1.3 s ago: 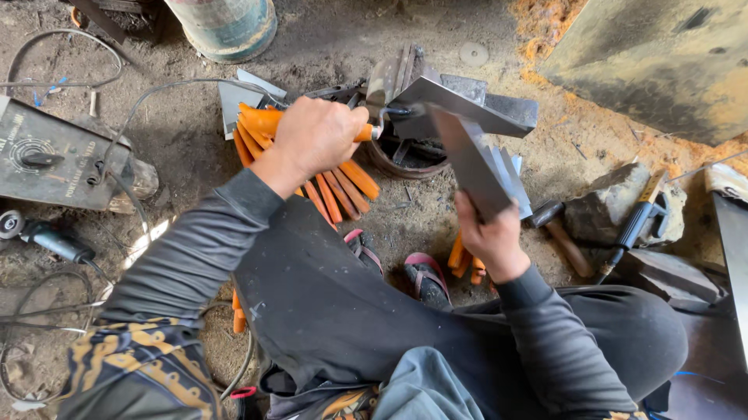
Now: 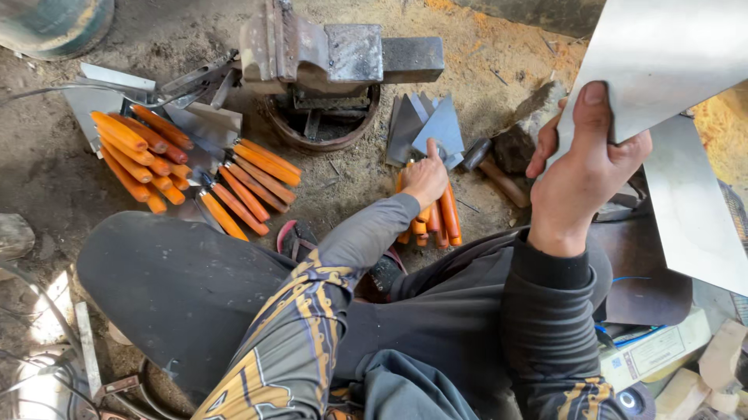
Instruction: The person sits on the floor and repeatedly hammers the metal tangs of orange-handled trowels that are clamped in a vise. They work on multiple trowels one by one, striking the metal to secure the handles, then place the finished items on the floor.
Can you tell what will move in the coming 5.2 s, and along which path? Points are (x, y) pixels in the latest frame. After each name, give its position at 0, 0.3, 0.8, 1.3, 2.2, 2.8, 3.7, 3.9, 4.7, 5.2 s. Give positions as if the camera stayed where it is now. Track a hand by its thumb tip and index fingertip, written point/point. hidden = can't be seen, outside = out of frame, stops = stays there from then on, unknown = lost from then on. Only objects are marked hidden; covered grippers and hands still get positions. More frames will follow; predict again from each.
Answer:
large flat steel blade: (672, 64) (604, 46) (530, 87) (476, 44) (460, 98) (374, 154) (289, 195) (292, 198) (397, 190) (661, 96)
orange-handled pointed trowel: (236, 147) (236, 147) (236, 147) (232, 159) (297, 187) (222, 187) (187, 206) (189, 210) (231, 182) (410, 150)
left hand: (439, 167)/(427, 139) (436, 174)/(431, 149) (281, 161)/(274, 165) (260, 154)/(234, 168) (324, 213)/(314, 207) (277, 200)/(261, 202) (191, 193)/(199, 190) (188, 189)/(193, 186) (286, 187)/(278, 193) (418, 166)/(409, 155)
right hand: (600, 86)/(573, 108) (567, 75)/(548, 107) (541, 88)/(516, 108) (459, 75)/(460, 90) (393, 186)/(392, 197) (340, 225)/(341, 233) (323, 248)/(329, 247) (319, 249)/(323, 244) (346, 239)/(347, 229) (582, 129)/(556, 149)

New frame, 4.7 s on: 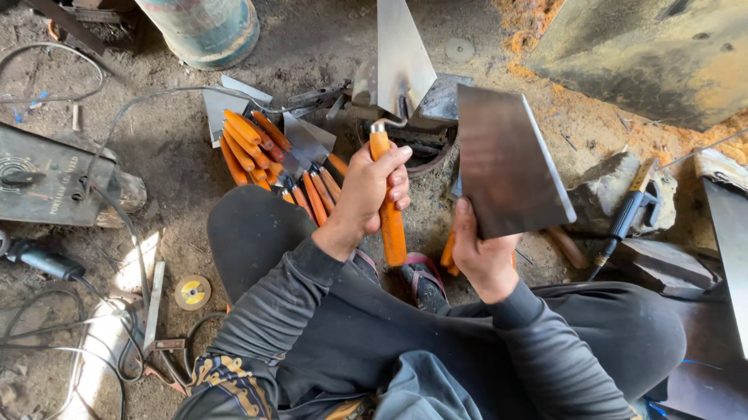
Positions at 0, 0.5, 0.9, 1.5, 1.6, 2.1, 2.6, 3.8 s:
large flat steel blade: (508, 161) outside outside (718, 81) (711, 80) (703, 86) (607, 103) (563, 109)
orange-handled pointed trowel: (387, 129) (495, 158) (529, 185) (499, 183) (497, 186) (490, 196) (478, 202) (478, 202)
orange-handled pointed trowel: (328, 156) (328, 156) (328, 156) (328, 156) (328, 156) (328, 156) (328, 156) (437, 166)
left hand: (408, 153)/(397, 158) (496, 177)/(488, 167) (531, 193)/(526, 176) (523, 212)/(512, 200) (521, 216)/(511, 201) (493, 231)/(497, 206) (421, 188)/(415, 184) (442, 208)/(435, 208)
right hand: (455, 197)/(456, 190) (679, 130)/(650, 149) (682, 125)/(660, 138) (651, 114)/(637, 127) (646, 117)/(632, 127) (646, 108)/(628, 127) (603, 105)/(585, 117) (501, 174)/(491, 188)

